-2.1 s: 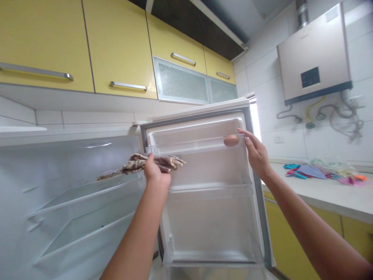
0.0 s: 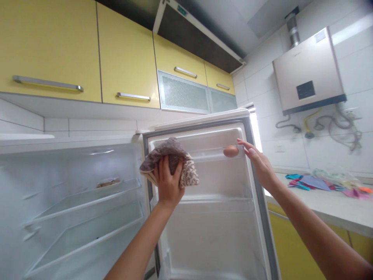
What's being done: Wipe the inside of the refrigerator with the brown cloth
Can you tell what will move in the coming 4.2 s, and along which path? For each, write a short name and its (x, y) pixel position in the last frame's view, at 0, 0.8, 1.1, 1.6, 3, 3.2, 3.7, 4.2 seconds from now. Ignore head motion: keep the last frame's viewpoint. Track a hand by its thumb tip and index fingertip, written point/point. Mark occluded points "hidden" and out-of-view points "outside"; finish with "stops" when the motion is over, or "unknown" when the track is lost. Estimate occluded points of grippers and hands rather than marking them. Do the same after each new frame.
brown patterned cloth: (170, 162) (219, 156) (160, 155) (204, 165) (145, 182) (151, 176) (189, 177) (239, 172)
left hand: (182, 179)/(183, 160) (221, 173)/(229, 152) (171, 171)/(168, 153) (205, 181)/(214, 165) (149, 192)/(157, 178) (154, 181)/(152, 176) (190, 172)/(188, 172) (242, 169)/(238, 167)
right hand: (249, 149)/(238, 142) (255, 143)/(243, 139) (254, 145)/(241, 142) (255, 136)/(241, 143) (247, 144)/(239, 146) (246, 146)/(238, 145) (245, 147)/(238, 146) (253, 144)/(240, 144)

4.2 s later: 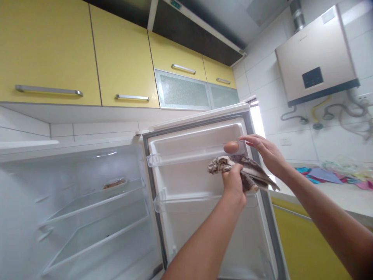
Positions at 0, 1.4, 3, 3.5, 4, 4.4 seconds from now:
brown patterned cloth: (240, 170) (166, 149) (187, 145) (181, 147) (211, 142) (185, 145)
left hand: (242, 166)/(239, 165) (181, 147)/(177, 146) (187, 151)/(188, 147) (186, 150)/(183, 152) (213, 145)/(212, 145) (179, 148)/(182, 142)

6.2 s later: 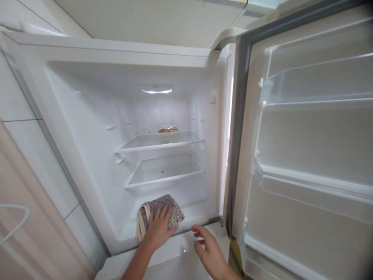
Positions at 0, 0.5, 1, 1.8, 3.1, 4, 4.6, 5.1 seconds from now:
brown patterned cloth: (159, 215) (172, 215) (153, 214) (191, 207) (187, 176) (157, 216) (152, 194) (173, 203)
left hand: (175, 228)/(173, 209) (148, 215)/(154, 211) (137, 216)/(144, 208) (140, 217)/(146, 214) (142, 219)/(147, 214) (144, 214)/(146, 206) (141, 217)/(145, 207) (140, 217)/(145, 210)
right hand: (196, 242)/(190, 228) (166, 217)/(167, 207) (137, 220)/(139, 208) (183, 212)/(187, 201) (180, 180)/(184, 175) (143, 229)/(144, 212) (142, 204)/(143, 194) unknown

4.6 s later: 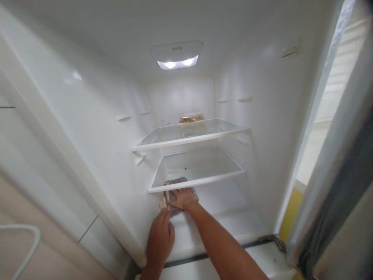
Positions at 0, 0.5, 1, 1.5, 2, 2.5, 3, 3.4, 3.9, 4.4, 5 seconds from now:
brown patterned cloth: (177, 194) (204, 207) (239, 224) (220, 185) (197, 176) (179, 183) (178, 207) (180, 223) (175, 193) (176, 192) (178, 235)
left hand: (168, 223)/(172, 212) (167, 223)/(172, 214) (167, 222)/(172, 214) (169, 224)/(174, 217) (170, 226)/(175, 218) (169, 227)/(174, 219) (171, 224)/(169, 209) (169, 223)/(170, 211) (169, 223)/(170, 211) (170, 226)/(171, 214) (171, 224)/(175, 214)

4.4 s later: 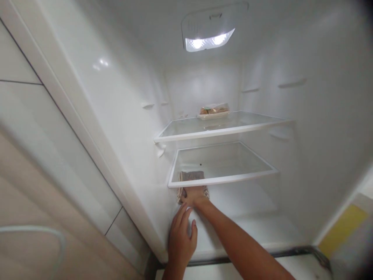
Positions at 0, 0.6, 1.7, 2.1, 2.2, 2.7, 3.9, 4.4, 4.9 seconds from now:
brown patterned cloth: (192, 187) (200, 233) (211, 171) (222, 197) (232, 205) (263, 218) hidden (246, 211) (259, 217)
right hand: (179, 197)/(181, 186) (180, 269)/(179, 227) (205, 178)/(206, 170) (214, 202)/(213, 190) (225, 218)/(221, 202) (254, 228)/(247, 206) unknown

